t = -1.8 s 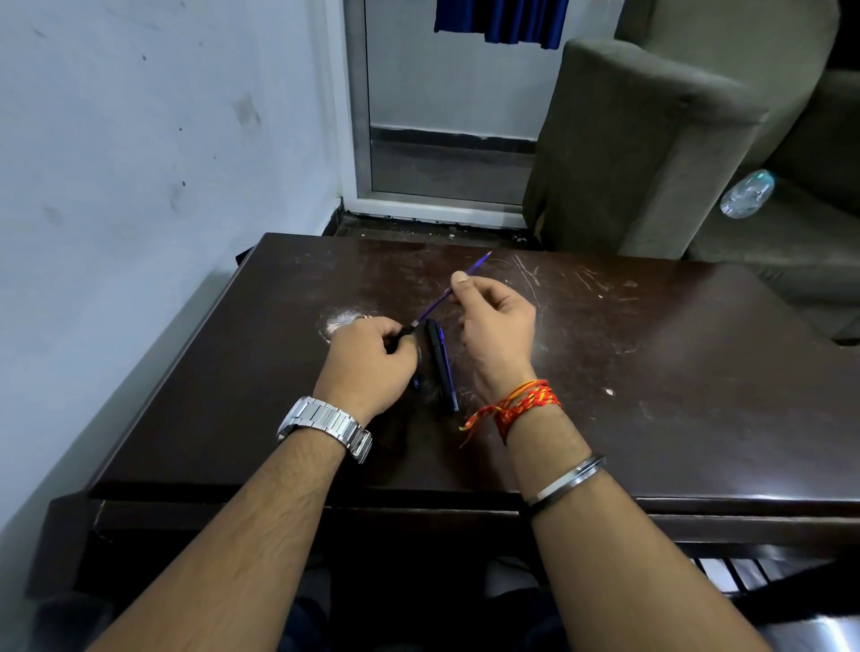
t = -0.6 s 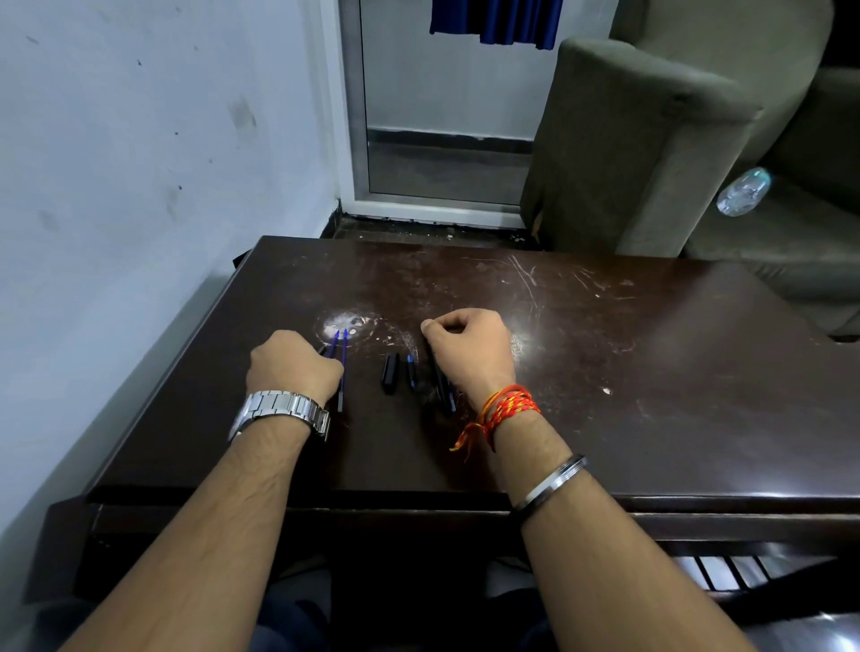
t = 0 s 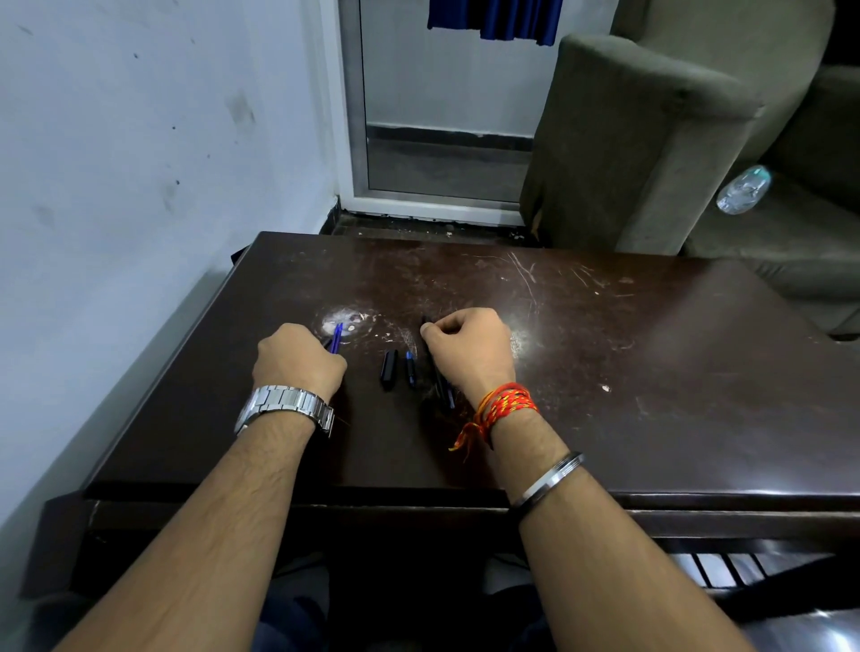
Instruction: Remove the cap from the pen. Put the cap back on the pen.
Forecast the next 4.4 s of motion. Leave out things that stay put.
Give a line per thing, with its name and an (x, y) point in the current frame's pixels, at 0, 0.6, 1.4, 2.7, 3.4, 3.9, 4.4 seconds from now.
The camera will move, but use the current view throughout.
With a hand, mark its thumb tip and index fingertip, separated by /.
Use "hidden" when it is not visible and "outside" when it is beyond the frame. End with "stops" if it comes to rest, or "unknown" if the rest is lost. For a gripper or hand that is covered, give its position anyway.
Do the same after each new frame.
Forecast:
black pen barrel: hidden hidden (373, 330) (424, 347) (391, 325) (387, 325) (408, 336)
black pen grip with blue tip: (411, 368) (411, 368) (411, 368) (411, 368) (411, 368) (433, 321) (456, 271)
blue ink refill: (449, 390) (449, 390) (452, 341) (465, 282) (391, 294) (385, 294) (413, 305)
left hand: (331, 363)/(323, 370) (337, 350)/(321, 363) (381, 326)/(379, 353) (439, 360)/(433, 346) (411, 328)/(406, 324) (405, 326)/(398, 323) (421, 344)/(421, 332)
right hand: (428, 320)/(424, 339) (454, 352)/(448, 353) (461, 355)/(465, 351) (459, 285)/(454, 274) (439, 316)/(429, 328) (403, 351)/(412, 356) (457, 272)/(455, 261)

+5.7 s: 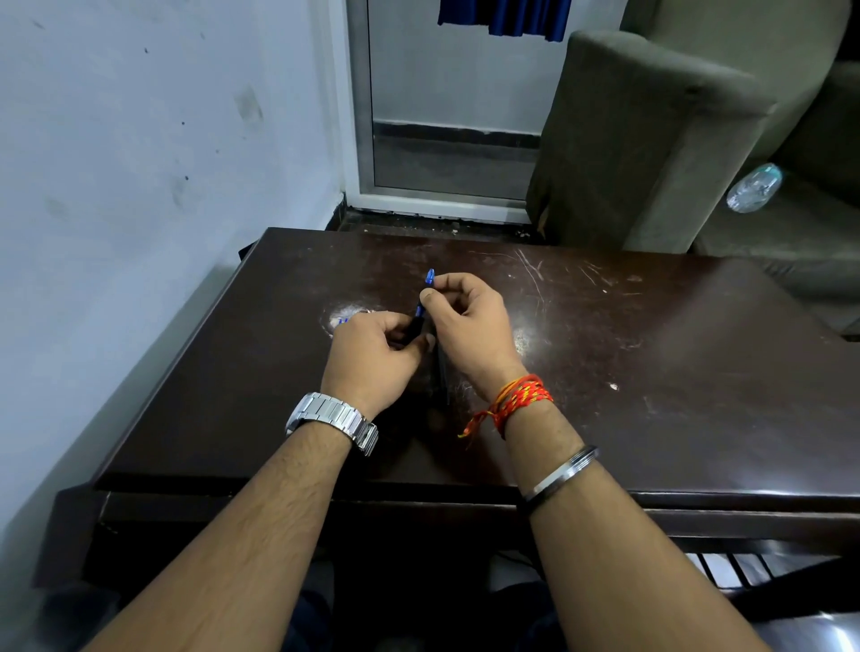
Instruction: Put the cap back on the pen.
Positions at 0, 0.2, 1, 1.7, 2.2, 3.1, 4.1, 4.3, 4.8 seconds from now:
left hand: (427, 337)/(429, 328) (426, 335)/(429, 325) (431, 327)/(425, 320) (428, 324)/(415, 304) (428, 334)/(416, 308) (426, 336)/(424, 315) stops
right hand: (425, 291)/(428, 287) (425, 295)/(433, 293) (419, 300)/(418, 294) (419, 299)/(415, 293) (422, 297)/(418, 286) (416, 297)/(424, 287) (412, 296)/(420, 288) stops

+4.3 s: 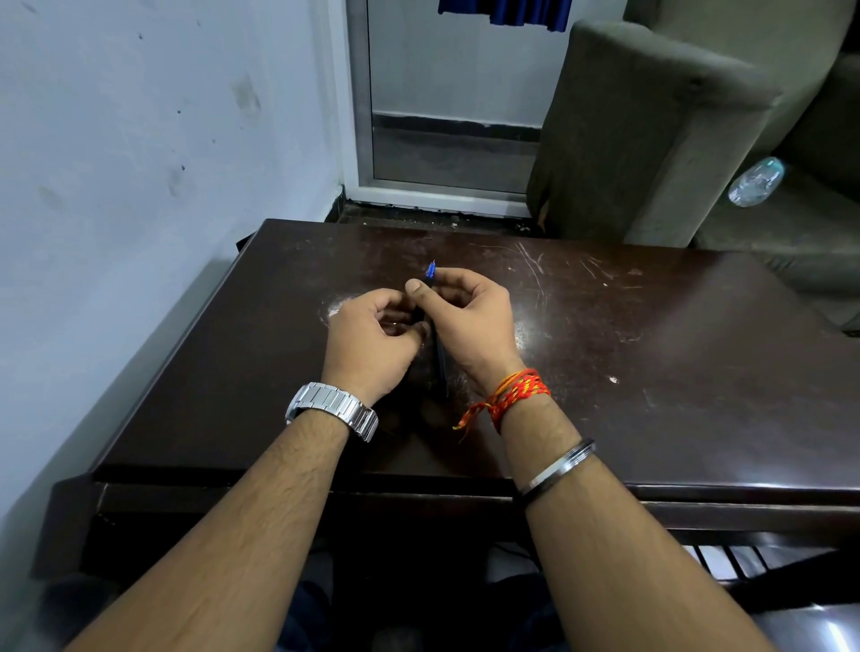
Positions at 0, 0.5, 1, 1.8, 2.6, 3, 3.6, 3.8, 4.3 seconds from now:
black pen barrel: (417, 320) (417, 319) (421, 319) (420, 319) (424, 321) (426, 334) (424, 322) (419, 322) (382, 341)
black pen grip with blue tip: (429, 280) (430, 279) (431, 279) (432, 279) (431, 279) (432, 276) (433, 280) (430, 283) (398, 317)
left hand: (424, 328)/(423, 308) (422, 326)/(426, 309) (425, 330)/(422, 310) (423, 330)/(424, 311) (428, 328)/(434, 325) (440, 328)/(445, 318) (432, 329)/(436, 326) (421, 328)/(427, 328) (398, 352)/(379, 358)
right hand: (410, 285)/(422, 277) (407, 290)/(425, 280) (414, 280)/(422, 278) (411, 286)/(424, 285) (422, 283)/(414, 280) (422, 276)/(408, 279) (417, 283)/(410, 298) (415, 280)/(410, 305) (427, 307)/(423, 315)

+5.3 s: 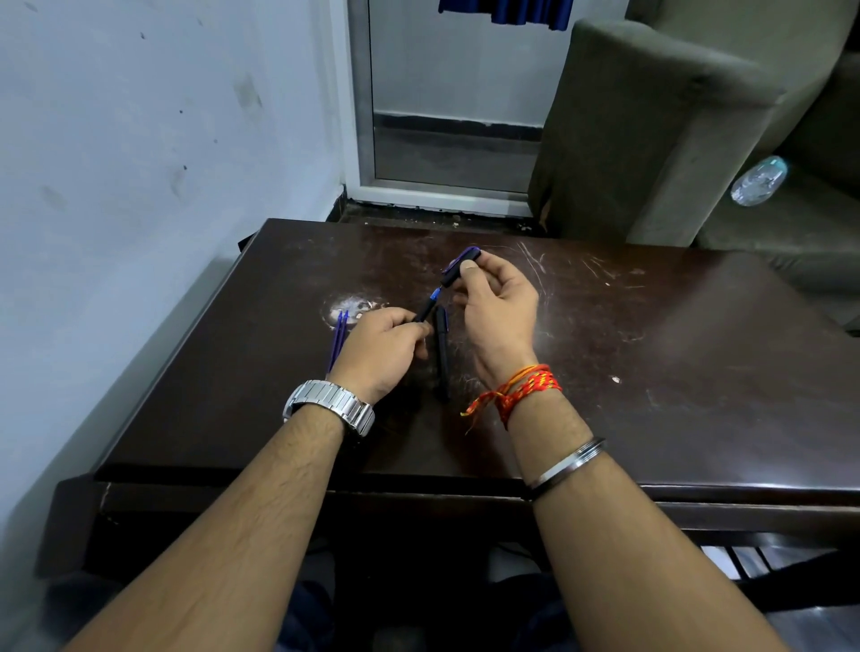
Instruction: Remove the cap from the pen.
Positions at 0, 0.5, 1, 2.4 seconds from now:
black pen barrel: (417, 321) (416, 319) (418, 331) (457, 355)
black pen cap with blue clip: (461, 265) (431, 285) (431, 307) (456, 315)
left hand: (428, 322)/(436, 343) (414, 325)/(435, 335) (418, 325)/(432, 339) (408, 322)/(398, 317)
right hand: (468, 267)/(466, 255) (443, 287)/(432, 256) (440, 281)/(436, 272) (453, 321)/(454, 332)

